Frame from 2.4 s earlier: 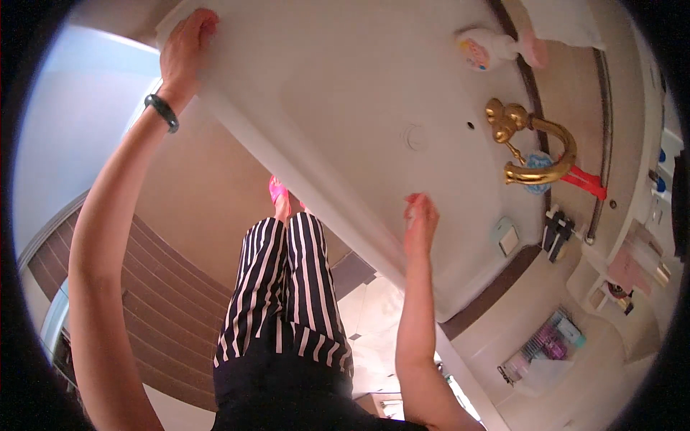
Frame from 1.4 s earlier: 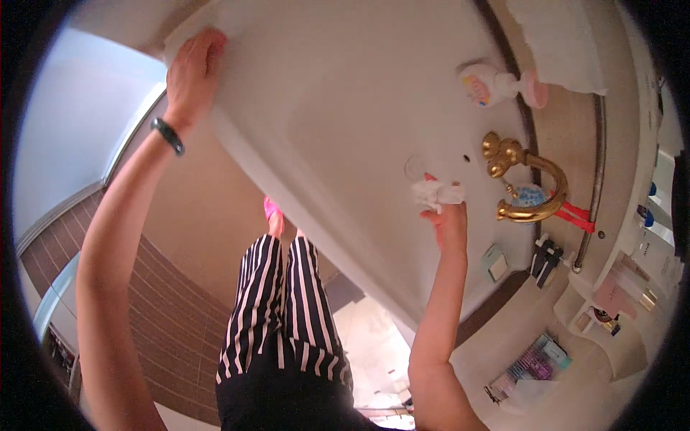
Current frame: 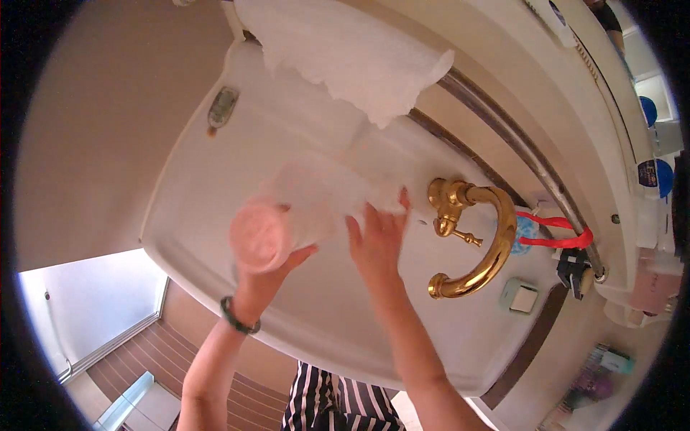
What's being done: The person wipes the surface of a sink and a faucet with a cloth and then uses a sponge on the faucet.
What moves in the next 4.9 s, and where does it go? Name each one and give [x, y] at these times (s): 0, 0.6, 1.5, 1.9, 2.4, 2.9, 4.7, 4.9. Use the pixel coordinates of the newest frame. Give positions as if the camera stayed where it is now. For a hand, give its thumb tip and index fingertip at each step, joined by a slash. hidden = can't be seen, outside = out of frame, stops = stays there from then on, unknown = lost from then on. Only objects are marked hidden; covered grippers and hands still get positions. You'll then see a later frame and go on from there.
small white wiping cloth: [383, 199] [429, 221] [548, 179] [543, 170] [484, 293] [387, 322] [447, 140] [485, 175]
white bottle with pink cap: [278, 228] [276, 253] [415, 144] [421, 147] [410, 155] [410, 155] [394, 230] [371, 276]
left hand: [314, 246]/[297, 216] [315, 270]/[286, 231] [409, 169]/[402, 131] [408, 174]/[401, 134] [346, 249]/[349, 227] [324, 288]/[335, 280] [427, 124]/[436, 109] [453, 157]/[481, 151]
right hand: [351, 221]/[371, 202] [425, 240]/[427, 229] [537, 205]/[541, 188] [528, 209]/[537, 180] [506, 299]/[507, 272] [394, 333]/[403, 312] [366, 212]/[395, 203] [340, 270]/[368, 257]

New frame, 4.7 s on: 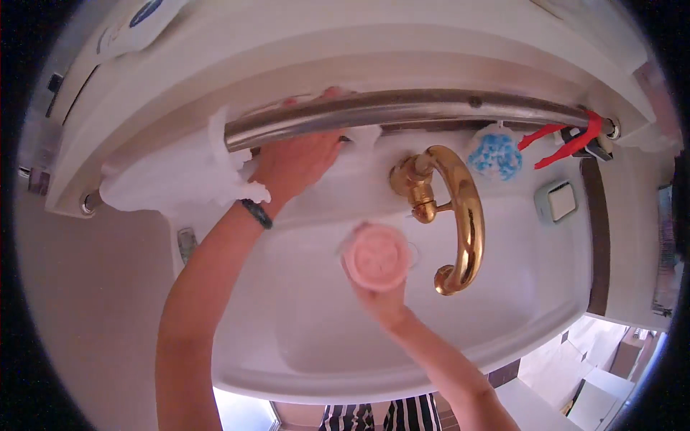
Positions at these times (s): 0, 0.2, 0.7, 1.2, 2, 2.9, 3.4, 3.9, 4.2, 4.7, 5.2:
small white wiping cloth: [362, 136] [423, 133] [326, 169] [255, 201] [251, 171] [474, 320] hidden hidden hidden [516, 209] [483, 218]
white bottle with pink cap: [375, 255] [386, 307] [356, 267] [355, 174] [352, 179] stops
blue and white round sponge: [496, 154] [496, 154] [496, 154] [496, 154] [496, 154] [496, 154] [496, 154] [496, 154] [443, 139] [470, 247] [381, 285]
left hand: [334, 139]/[330, 120] [383, 144]/[401, 116] [243, 194]/[239, 169] [237, 165]/[222, 145] [232, 196]/[234, 182] [454, 347]/[468, 326] [428, 359]/[447, 344] [418, 369]/[436, 353] [423, 368]/[439, 351] [409, 370]/[422, 354] [390, 307]/[384, 273]
right hand: [348, 253]/[365, 227] [364, 316]/[378, 289] [341, 277]/[358, 246] [329, 200]/[347, 171] [356, 283]/[377, 246] [484, 301]/[470, 295] [535, 108]/[536, 93] [483, 166]/[478, 145] [436, 167]/[424, 151] [511, 208]/[513, 186] [484, 224]/[480, 203]

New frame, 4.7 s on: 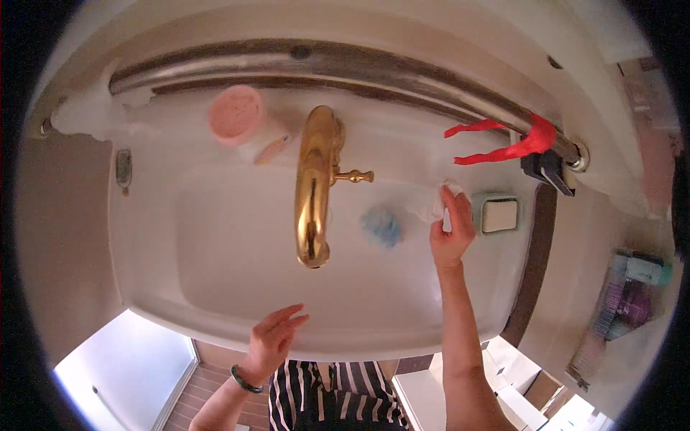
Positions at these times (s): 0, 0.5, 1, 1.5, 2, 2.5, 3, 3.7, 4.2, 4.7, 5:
small white wiping cloth: [441, 203] [403, 201] [419, 214] stops
blue and white round sponge: [382, 225] [286, 237] [394, 260] [432, 224] [440, 160] [428, 136] [417, 126] [385, 133] [401, 174] [414, 234] [417, 230]
red cloth strip: [514, 141] [514, 141] [514, 141] [514, 141] [495, 130] [472, 109] [469, 93] [439, 88] [444, 112] [508, 126] [553, 140]
left hand: [294, 330]/[308, 318] [295, 263]/[294, 227] [396, 275]/[379, 231] [425, 212]/[424, 196] [443, 151]/[427, 124] [385, 135]/[370, 106] [387, 120]/[386, 111] [372, 122]/[369, 95] [423, 146]/[381, 99] [449, 165]/[476, 116] [509, 173]/[540, 131]
right hand: [439, 201]/[446, 178] [405, 207]/[405, 184] [392, 272]/[395, 229] [428, 229]/[444, 200] [442, 167]/[473, 149] [432, 145]/[471, 129] [424, 134]/[459, 117] [430, 117]/[410, 108] [434, 159]/[425, 144] [433, 224]/[429, 209] [445, 219]/[441, 206]

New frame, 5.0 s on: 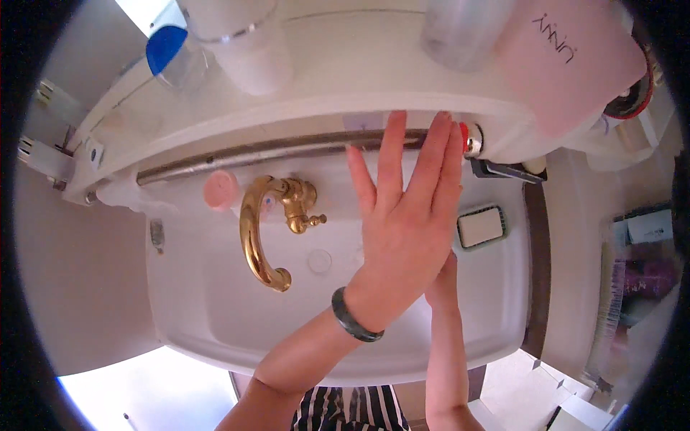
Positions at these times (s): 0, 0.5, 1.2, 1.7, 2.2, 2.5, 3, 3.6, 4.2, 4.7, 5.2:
blue and white round sponge: [393, 260] [394, 251] [394, 223] [381, 188] [374, 176] [373, 173] [382, 197] [386, 195] [388, 177] [393, 176] [385, 178]
red cloth strip: [464, 138] [466, 159] stops
left hand: [432, 192]/[448, 133] [372, 230]/[375, 222] [380, 211]/[377, 212] [363, 197]/[350, 175] [356, 226]/[346, 199] [354, 225]/[345, 200] [345, 217]/[339, 193] [362, 172]/[361, 169] [365, 153]/[359, 147] [366, 158]/[361, 152] [368, 309]/[375, 292]
right hand: [418, 244]/[416, 231] [408, 236]/[403, 219] [383, 239]/[395, 201] [394, 178]/[396, 159] [393, 159]/[393, 153] [395, 153]/[394, 152] [397, 177]/[390, 162] [381, 174]/[384, 168] [382, 147]/[387, 135] [392, 142]/[398, 141] [397, 237]/[413, 219]

